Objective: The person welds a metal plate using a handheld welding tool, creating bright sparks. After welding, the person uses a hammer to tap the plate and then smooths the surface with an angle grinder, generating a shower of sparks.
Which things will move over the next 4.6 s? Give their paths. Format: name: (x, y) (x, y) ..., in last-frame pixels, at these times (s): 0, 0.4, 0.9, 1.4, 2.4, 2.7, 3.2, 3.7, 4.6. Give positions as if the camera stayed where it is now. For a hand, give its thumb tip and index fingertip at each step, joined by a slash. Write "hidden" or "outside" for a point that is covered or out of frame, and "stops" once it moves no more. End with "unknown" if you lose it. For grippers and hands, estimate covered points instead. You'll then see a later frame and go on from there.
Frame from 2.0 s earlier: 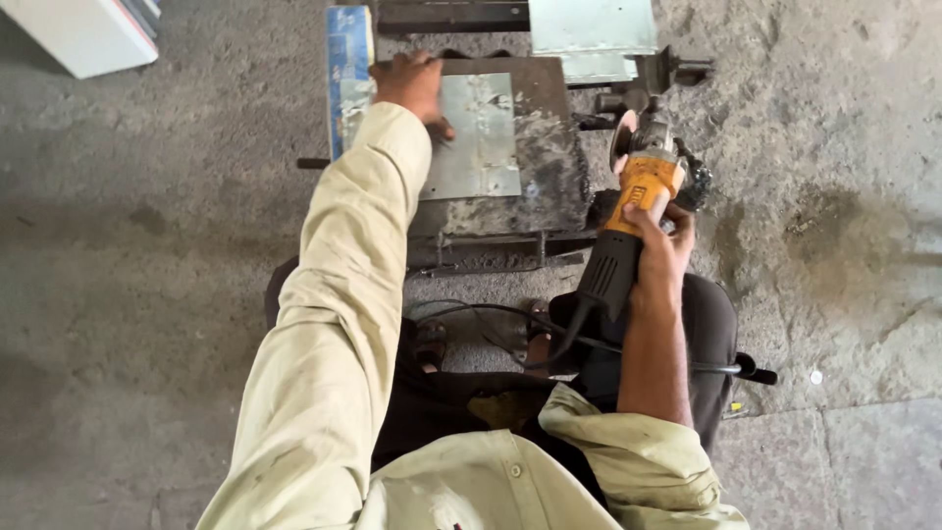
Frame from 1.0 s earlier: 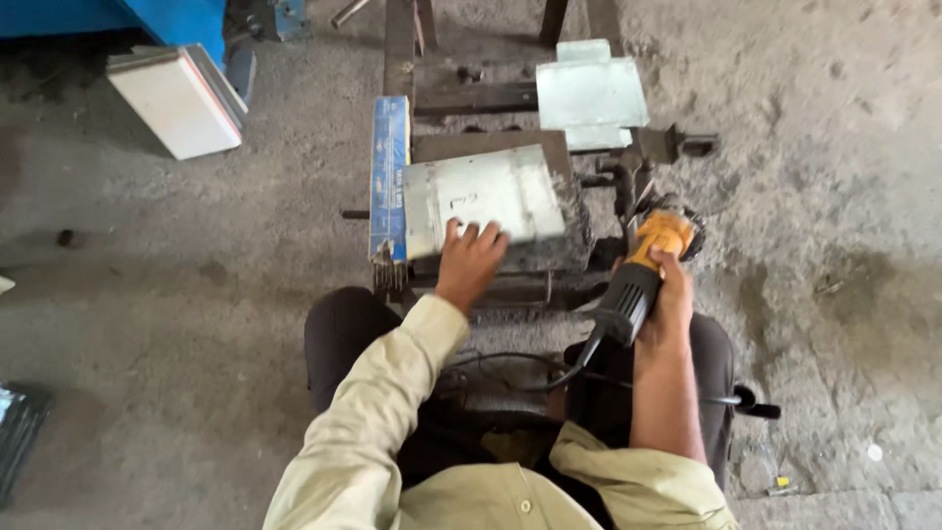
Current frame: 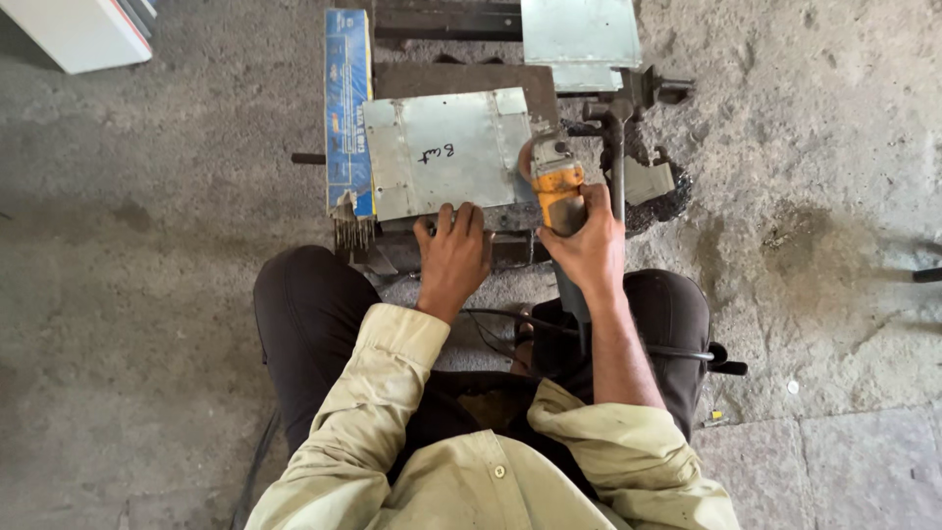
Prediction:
galvanized metal plate with black handwriting: (449, 153) (441, 155) (441, 153) (436, 153) (438, 152) (444, 154) (432, 148) stops
orange and black angle grinder: (562, 206) (549, 204) (579, 199) (561, 199) (559, 204) (562, 134) (540, 132) (539, 137) (531, 112)
right hand: (541, 228)/(578, 194) (528, 225)/(561, 190) (554, 215)/(597, 182) (540, 218)/(577, 187) (541, 224)/(577, 186) (543, 152)/(580, 109) (525, 150)/(555, 107) (530, 155)/(555, 116) (513, 129)/(544, 91)

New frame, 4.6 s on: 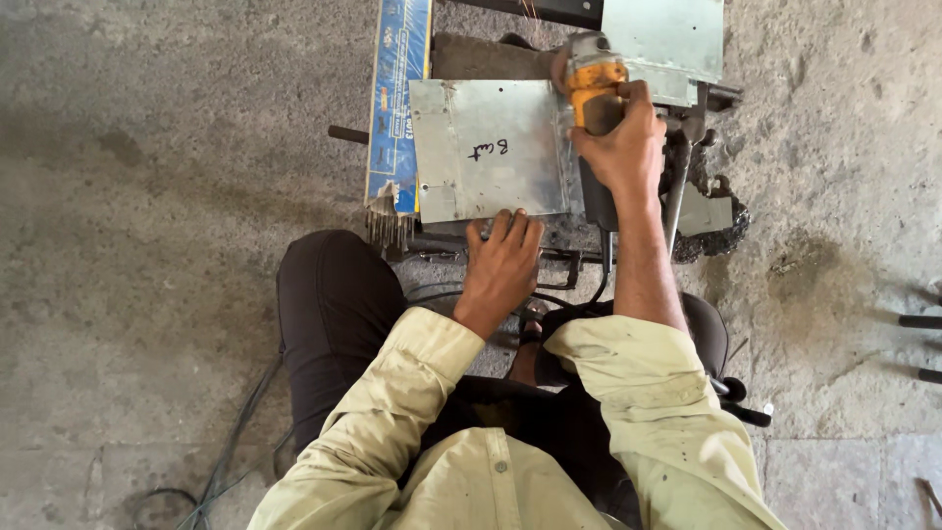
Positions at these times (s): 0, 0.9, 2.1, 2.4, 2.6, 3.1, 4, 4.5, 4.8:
orange and black angle grinder: (598, 118) (503, 109) (496, 119) (460, 127) (478, 127) (489, 191) (529, 186) (530, 211) (524, 210)
left hand: (529, 255)/(535, 225) (530, 262)/(526, 238) (548, 263)/(523, 238) (549, 257)/(532, 248) (554, 260)/(530, 238) (560, 263)/(549, 234) (562, 261)/(533, 237) (561, 262)/(536, 235) (557, 268)/(536, 246)
right hand: (574, 132)/(618, 97) (483, 135)/(511, 82) (480, 154)/(509, 100) (448, 158)/(470, 100) (458, 154)/(484, 98) (482, 226)/(500, 163) (514, 219)/(541, 165) (521, 244)/(544, 189) (521, 243)/(543, 188)

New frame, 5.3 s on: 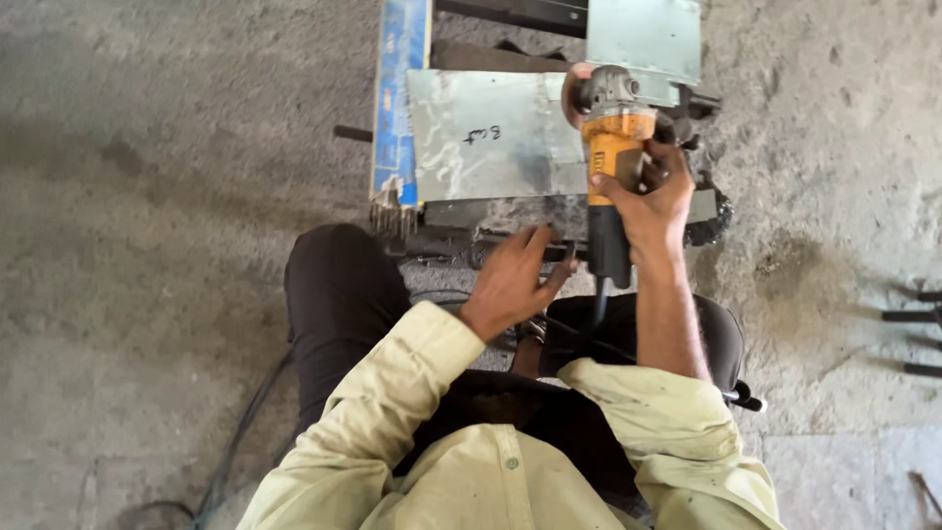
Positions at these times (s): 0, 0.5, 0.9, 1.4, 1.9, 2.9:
orange and black angle grinder: (614, 165) (596, 161) (533, 159) (178, 103) (194, 323) (298, 267)
left hand: (566, 267)/(548, 238) (570, 275)/(576, 253) (541, 271)/(526, 216) (247, 183)/(138, 152) (236, 355)/(192, 353) (300, 311)/(275, 290)
right hand: (599, 178)/(640, 143) (581, 188)/(629, 153) (527, 200)/(565, 160) (554, 176)/(574, 134) (622, 163)/(635, 142) (575, 257)/(579, 236)

